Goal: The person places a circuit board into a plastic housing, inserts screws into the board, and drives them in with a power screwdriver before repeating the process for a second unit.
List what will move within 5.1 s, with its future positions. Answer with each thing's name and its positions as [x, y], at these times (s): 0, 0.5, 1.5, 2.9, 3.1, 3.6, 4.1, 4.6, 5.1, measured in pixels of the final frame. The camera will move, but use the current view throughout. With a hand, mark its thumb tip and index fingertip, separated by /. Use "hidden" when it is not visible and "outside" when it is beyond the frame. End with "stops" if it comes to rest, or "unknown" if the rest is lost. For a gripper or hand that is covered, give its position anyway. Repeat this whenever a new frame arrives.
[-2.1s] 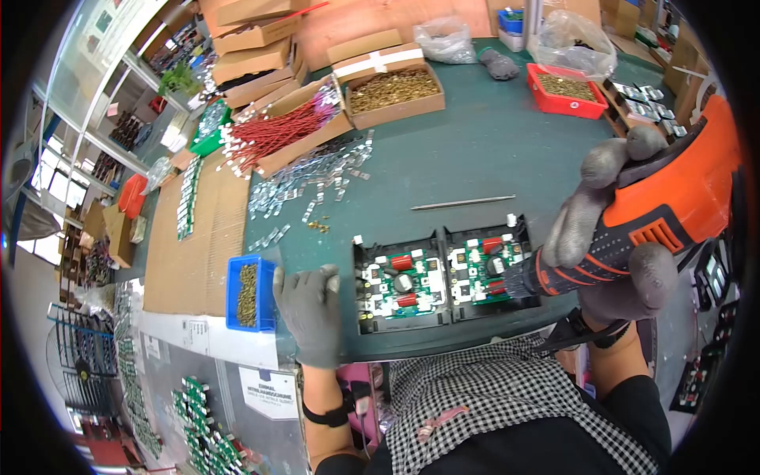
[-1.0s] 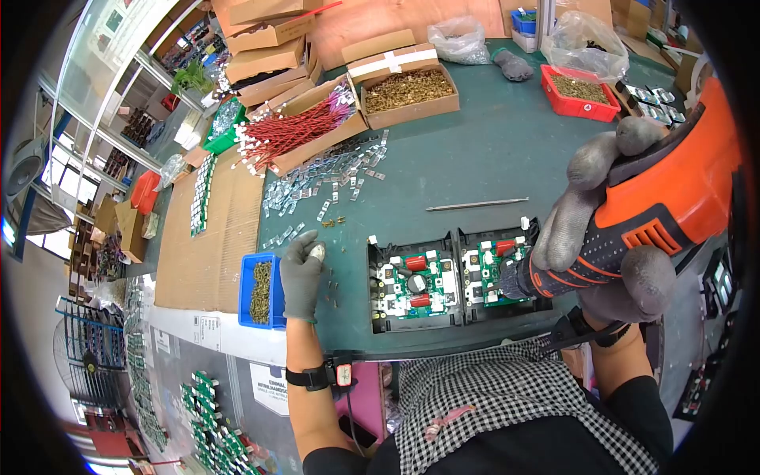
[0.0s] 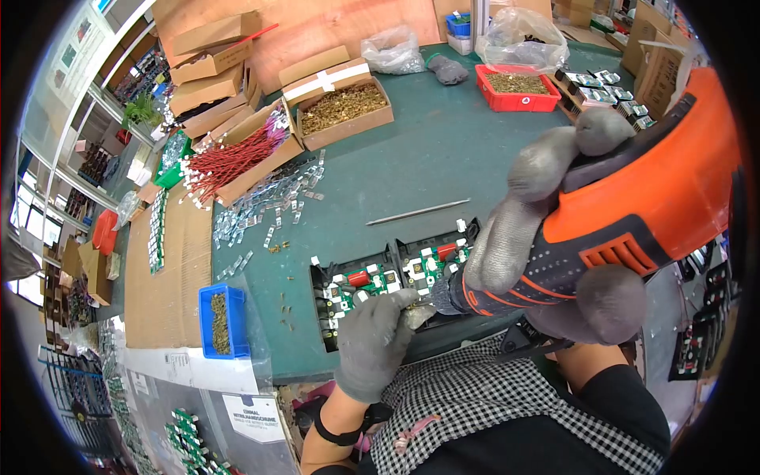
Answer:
orange power screwdriver: [612, 220] [590, 178] [576, 222] [534, 193] [524, 167] [534, 147] [564, 157] [558, 212] [533, 219]
red twisted wire with white connector: hidden hidden hidden hidden hidden hidden [299, 170] [340, 178] [386, 188]
left hand: [425, 312]/[414, 296] [445, 301]/[450, 285] [448, 301]/[455, 286] [418, 306]/[415, 266] [408, 303]/[402, 248] [255, 137]/[251, 137] [273, 173]/[282, 164] [408, 256]/[414, 255] [409, 254]/[416, 255]
right hand: [601, 303]/[576, 85] [516, 224]/[528, 148] [493, 255]/[502, 198] [497, 263]/[480, 117] [496, 225]/[481, 104] [484, 216]/[490, 107] [523, 243]/[502, 120] [481, 274]/[492, 161] [451, 276]/[463, 179]

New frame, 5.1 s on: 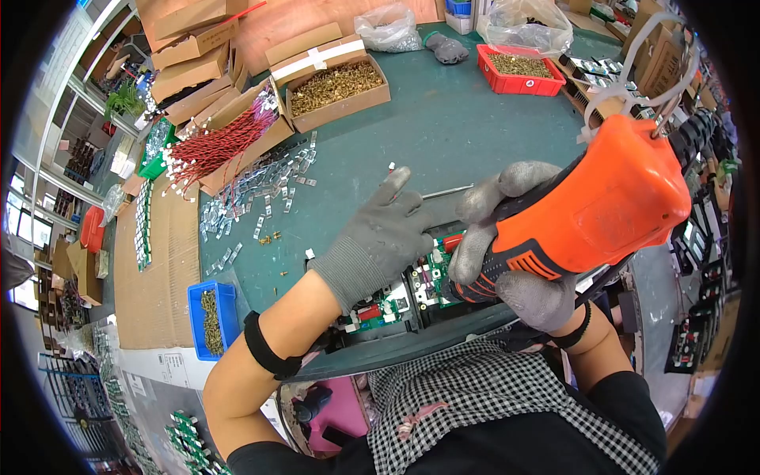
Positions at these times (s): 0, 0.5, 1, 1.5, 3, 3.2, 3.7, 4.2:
orange power screwdriver: [570, 223] [564, 236] [554, 234] [505, 218] [570, 259] [561, 273] [533, 225] [505, 203]
red twisted wire with white connector: [395, 178] [387, 180] [387, 201] stops
left hand: [413, 246]/[420, 247] [410, 245]/[419, 246] [426, 319]/[430, 266] [429, 339]/[432, 267] [519, 315]/[579, 195] [521, 318]/[568, 196] [548, 280]/[500, 126] [266, 270]/[240, 231]
right hand: [476, 284]/[491, 171] [466, 293]/[483, 190] [434, 288]/[441, 208] [411, 279]/[405, 218] [437, 268]/[417, 221] [433, 290]/[415, 216] [377, 297]/[370, 208] [411, 289]/[419, 169]

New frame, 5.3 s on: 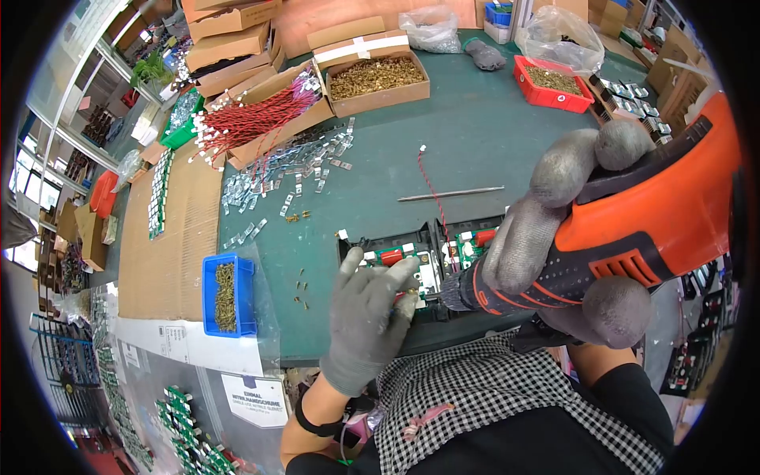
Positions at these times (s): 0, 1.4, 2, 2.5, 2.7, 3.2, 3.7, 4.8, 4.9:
orange power screwdriver: [617, 237] [546, 198] [508, 207] [559, 211] [575, 220] [581, 188] [574, 116] [537, 213] [512, 228]
left hand: [403, 295]/[413, 257] [394, 313]/[396, 292] [350, 299]/[345, 286] [340, 273]/[332, 264] [385, 286]/[378, 267] [396, 278]/[382, 257] [332, 152]/[324, 130] [343, 265]/[344, 257] [347, 269]/[354, 265]
right hand: [613, 329]/[609, 106] [448, 251]/[446, 184] [417, 262]/[427, 183] [541, 294]/[546, 71] [575, 329]/[595, 71] [577, 275]/[569, 72] [528, 160]/[531, 65] [481, 310]/[486, 109] [444, 336]/[458, 136]

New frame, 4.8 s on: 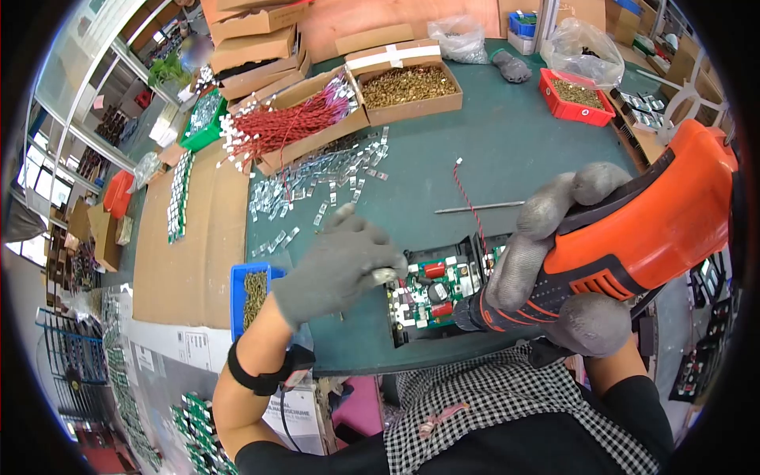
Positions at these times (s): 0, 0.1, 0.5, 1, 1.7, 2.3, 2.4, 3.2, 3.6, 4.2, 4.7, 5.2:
orange power screwdriver: [612, 247] [597, 259] [530, 261] [510, 275] [381, 243] [396, 244] [395, 242] [558, 225] [493, 235] [446, 315] [438, 282] [419, 281]
red twisted wire with white connector: hidden [330, 231] [327, 235] [331, 230] hidden hidden hidden [386, 209] stops
left hand: [392, 278]/[392, 270] [393, 282]/[400, 278] [395, 274]/[399, 273] [394, 273]/[398, 271] [394, 359]/[414, 284] [403, 349]/[421, 291] [402, 347]/[418, 292] [394, 348]/[405, 292] [339, 271]/[327, 222] [465, 344]/[367, 266] [435, 318]/[303, 214] [458, 385]/[283, 196]
right hand: [567, 324]/[572, 154] [536, 347]/[555, 178] [426, 303]/[443, 229] [404, 316]/[409, 254] [353, 322]/[339, 266] [351, 314]/[345, 273] [353, 313]/[345, 274] [437, 299]/[459, 197] [400, 306]/[401, 226] [357, 329]/[357, 247] [343, 332]/[345, 244] [344, 335]/[354, 250]

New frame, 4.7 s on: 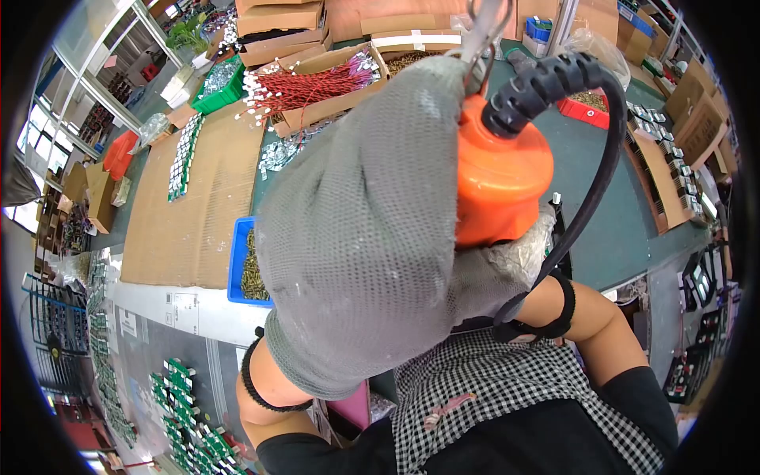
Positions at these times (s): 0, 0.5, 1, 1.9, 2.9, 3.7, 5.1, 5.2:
orange power screwdriver: [493, 178] [481, 168] [468, 170] [624, 178] [597, 213] [629, 185] [620, 202] [618, 195]
left hand: [486, 222]/[411, 64] [528, 265]/[389, 53] [419, 311]/[419, 238] [408, 311]/[420, 259] [402, 312]/[420, 259] [498, 298]/[509, 237] [498, 293]/[510, 247] [496, 294]/[508, 248]
right hand: [379, 253]/[394, 156] [379, 257]/[409, 154] [402, 242]/[407, 174] [550, 209]/[571, 140] [512, 244]/[530, 189] [567, 215]/[593, 149] [552, 225]/[566, 166] [551, 220]/[570, 162]

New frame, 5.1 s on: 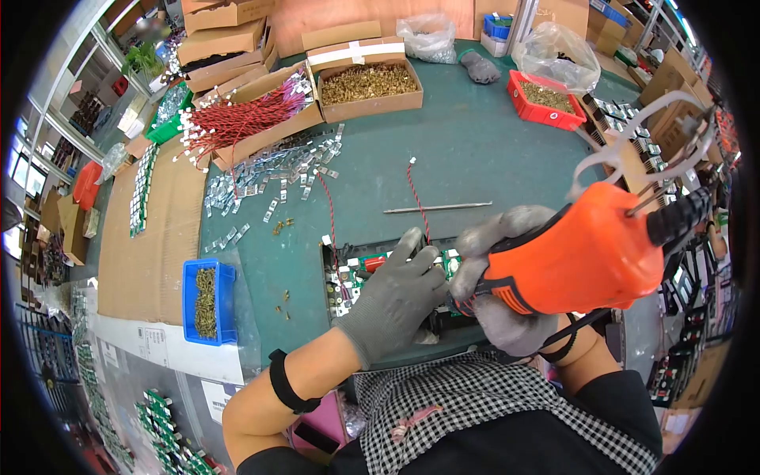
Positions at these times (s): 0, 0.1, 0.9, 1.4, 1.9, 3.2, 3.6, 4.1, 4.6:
orange power screwdriver: [564, 259] [562, 250] [615, 230] [638, 227] [634, 244] [630, 180] [558, 155] [535, 166] [526, 133]
left hand: [433, 333]/[445, 286] [432, 334]/[445, 287] [433, 338]/[453, 282] [437, 340]/[450, 286] [437, 337]/[447, 286] [432, 339]/[448, 284] [438, 340]/[420, 282] [435, 340]/[421, 278] [378, 355]/[349, 295]
right hand: [475, 283]/[488, 221] [474, 277]/[491, 218] [506, 286]/[556, 202] [578, 260]/[608, 187] [550, 270]/[592, 211] [561, 210]/[594, 140] [470, 222]/[501, 130] [453, 227]/[468, 152] [430, 211]/[450, 113]

